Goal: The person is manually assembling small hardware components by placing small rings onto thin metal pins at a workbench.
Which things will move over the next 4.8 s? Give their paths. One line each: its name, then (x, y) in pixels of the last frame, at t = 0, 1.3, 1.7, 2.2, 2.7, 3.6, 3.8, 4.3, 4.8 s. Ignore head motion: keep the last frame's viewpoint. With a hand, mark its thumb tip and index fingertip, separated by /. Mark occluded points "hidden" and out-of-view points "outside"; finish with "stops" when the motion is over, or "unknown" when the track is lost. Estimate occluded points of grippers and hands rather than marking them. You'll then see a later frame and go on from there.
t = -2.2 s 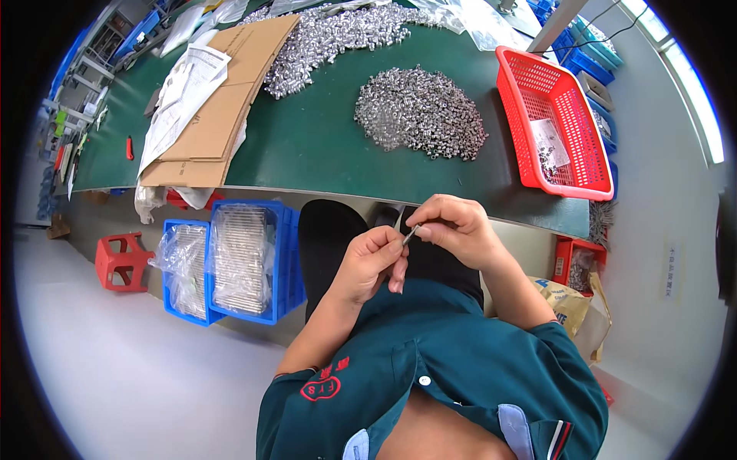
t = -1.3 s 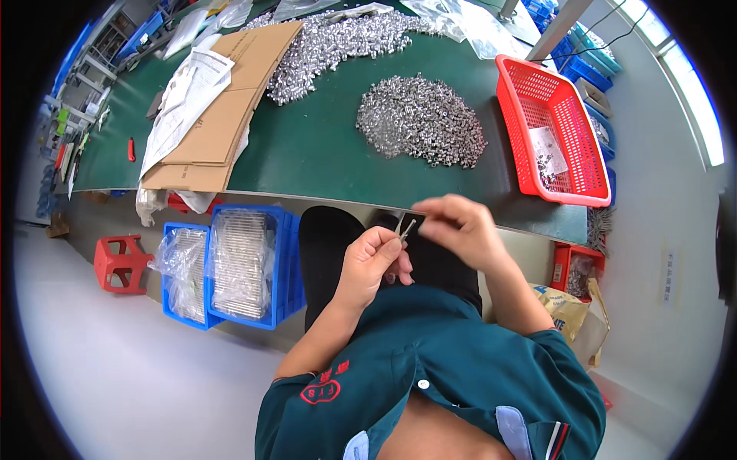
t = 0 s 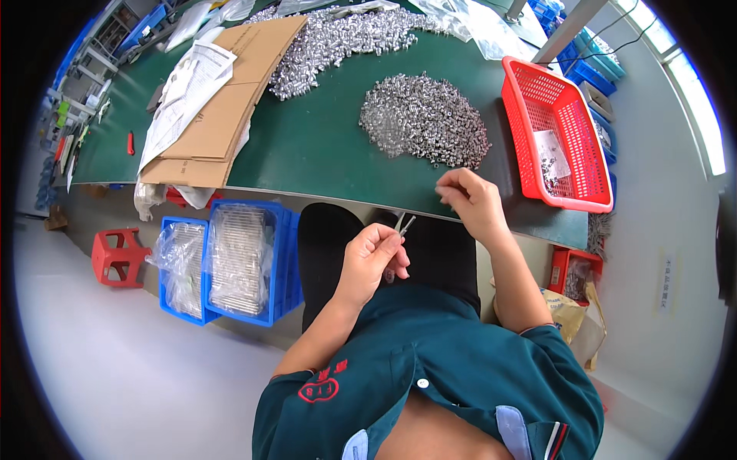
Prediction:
small metal ring: hidden hidden (439, 174) (427, 193) (417, 225) hidden hidden hidden hidden
small metal ring: hidden hidden hidden hidden hidden hidden hidden (434, 172) (417, 217)
right hand: (442, 192)/(443, 186) (440, 205)/(436, 189) (446, 177)/(444, 168) (432, 196)/(432, 191) (424, 225)/(420, 218) (419, 231)/(414, 219) (445, 180)/(441, 167) (441, 175)/(441, 168) (423, 217)/(424, 212)

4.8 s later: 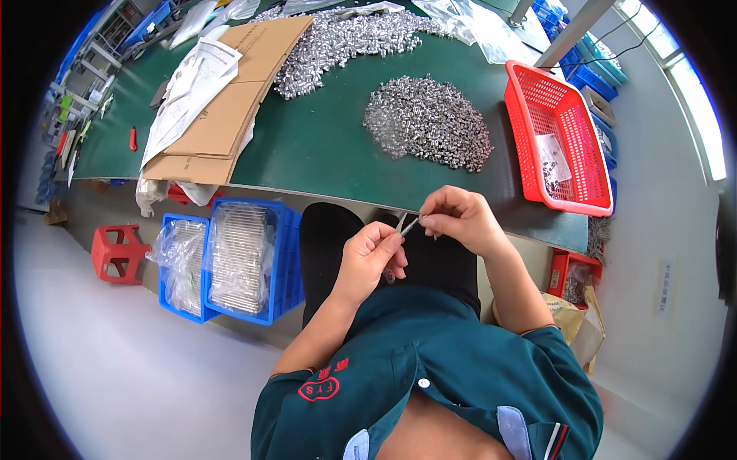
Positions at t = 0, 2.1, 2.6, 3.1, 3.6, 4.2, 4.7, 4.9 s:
thin metal pin: (410, 227) hidden (404, 226) (409, 232) (408, 237) (444, 227) (573, 153) (561, 145)
small metal ring: hidden (446, 179) (442, 183) (417, 225) (414, 234) hidden hidden hidden
right hand: (425, 218)/(426, 213) (451, 184)/(449, 172) (449, 186)/(452, 182) (422, 225)/(421, 220) (421, 232)/(423, 228) (434, 242)/(431, 229) (568, 155)/(565, 148) (576, 149)/(574, 146)

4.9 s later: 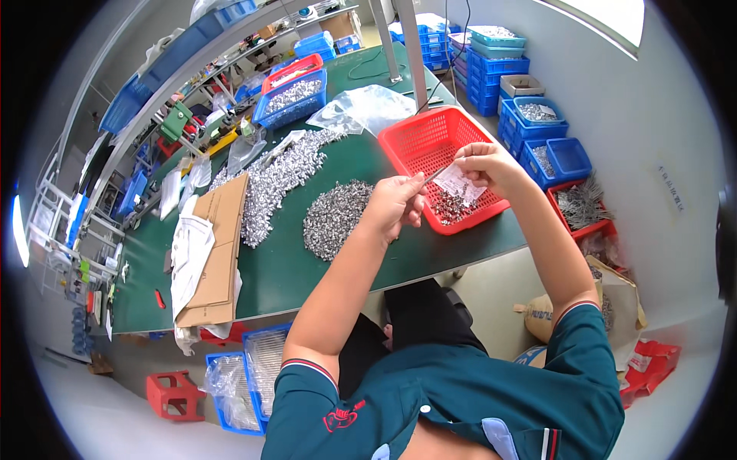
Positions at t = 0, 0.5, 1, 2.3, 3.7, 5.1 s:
thin metal pin: (435, 175) (333, 261) (335, 302) (358, 299) (357, 283) (365, 291)
small metal ring: hidden hidden (370, 264) (360, 293) hidden hidden
small metal ring: hidden hidden hidden hidden (354, 252) (367, 284)
left hand: (420, 173)/(422, 191) (328, 269)/(337, 276) (333, 313)/(340, 314) (350, 306)/(356, 310) (351, 292)/(358, 298) (358, 300)/(364, 306)
right hand: (457, 165)/(455, 163) (407, 236)/(402, 227) (375, 265)/(374, 259) (363, 292)/(363, 289) (362, 252)/(358, 246) (369, 282)/(370, 282)

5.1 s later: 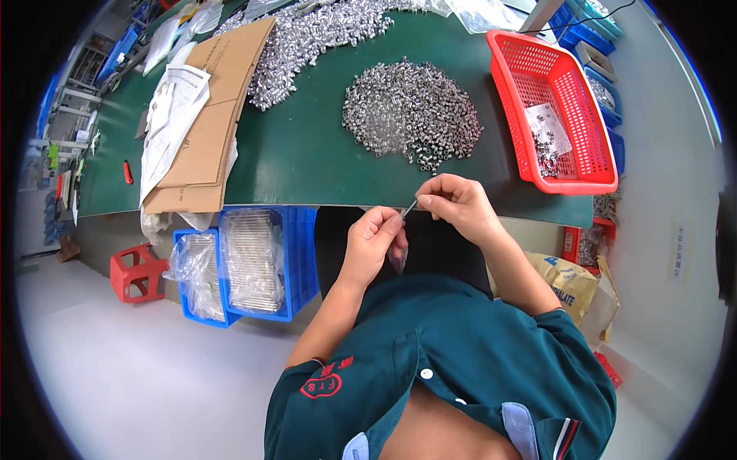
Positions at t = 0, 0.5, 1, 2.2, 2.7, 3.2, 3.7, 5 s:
thin metal pin: (410, 208) (419, 238) (424, 237) (411, 213) (420, 227) (422, 231) (419, 236) (400, 224)
small metal ring: (417, 200) (429, 234) (427, 234) hidden hidden hidden hidden hidden
small metal ring: hidden hidden hidden (437, 183) (430, 219) (432, 226) (425, 230) hidden
left hand: (399, 217)/(402, 224) (408, 243)/(409, 252) (411, 242)/(414, 251) (403, 225)/(406, 232) (410, 234)/(411, 239) (409, 237)/(410, 242) (408, 240)/(411, 248) (389, 233)/(393, 240)
right hand: (422, 200)/(420, 198) (438, 235)/(438, 227) (430, 237)/(429, 229) (444, 185)/(445, 180) (437, 210)/(438, 215) (438, 218)/(437, 221) (430, 230)/(430, 224) (416, 175)/(421, 169)

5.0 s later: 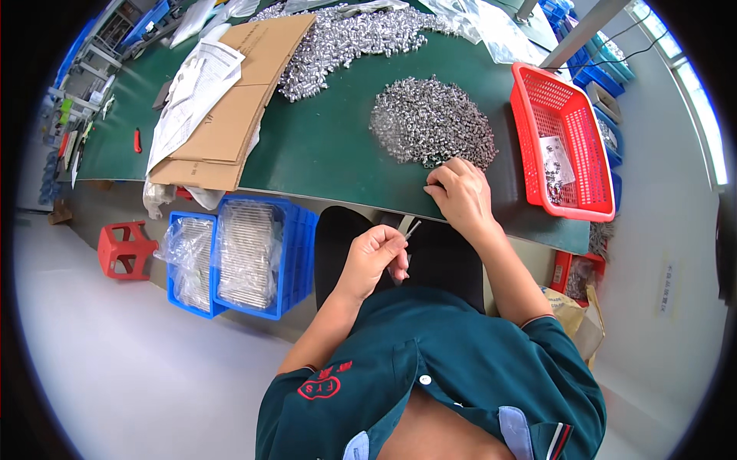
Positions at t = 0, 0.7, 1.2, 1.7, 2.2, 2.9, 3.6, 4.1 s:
thin metal pin: (412, 230) (417, 224) (417, 239) (412, 229) (413, 228) (434, 250) (436, 245) (431, 238)
small metal ring: (426, 185) (426, 213) (422, 233) hidden hidden hidden hidden hidden
small metal ring: hidden hidden hidden hidden (428, 211) (446, 246) (443, 241) hidden
left hand: (401, 237)/(403, 245) (404, 233)/(406, 241) (408, 242)/(410, 251) (400, 235)/(403, 245) (402, 235)/(404, 242) (421, 253)/(423, 258) (424, 249)/(423, 257) (420, 245)/(422, 252)
right hand: (431, 186)/(437, 182) (433, 207)/(429, 208) (430, 231)/(429, 225) (445, 190)/(443, 180) (438, 207)/(436, 202) (454, 248)/(456, 240) (448, 244)/(448, 237) (457, 222)/(454, 210)

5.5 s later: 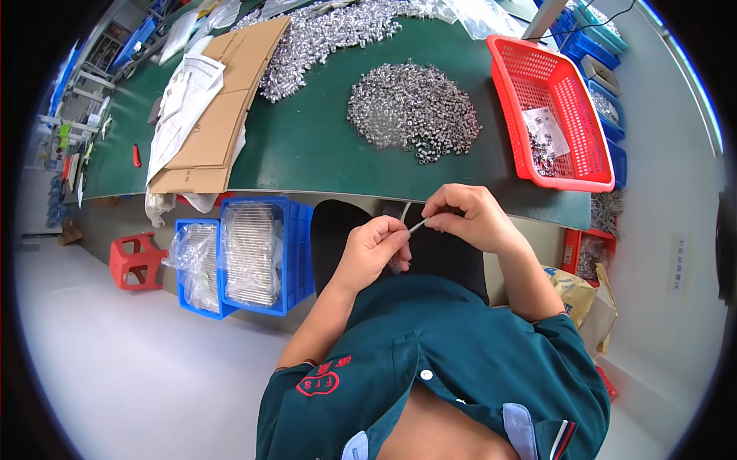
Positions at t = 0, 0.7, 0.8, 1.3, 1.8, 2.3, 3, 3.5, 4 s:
thin metal pin: (416, 227) (422, 240) (421, 241) (408, 226) (408, 225) (406, 215) (414, 227) (443, 194) (550, 139)
small metal ring: hidden hidden hidden hidden (421, 171) (428, 178) (420, 221) hidden hidden
left hand: (404, 232)/(407, 235) (414, 247)/(416, 249) (414, 250)/(417, 251) (399, 239)/(403, 238) (398, 237)/(401, 239) (398, 226)/(402, 228) (405, 233)/(407, 237) (429, 200)/(431, 206) (539, 139)/(529, 150)
right hand: (433, 222)/(432, 213) (433, 241)/(436, 231) (430, 241)/(432, 231) (448, 170)/(444, 158) (431, 177)/(426, 166) (434, 180)/(434, 170) (427, 221)/(427, 215) (444, 212)/(444, 180) (545, 149)/(548, 138)

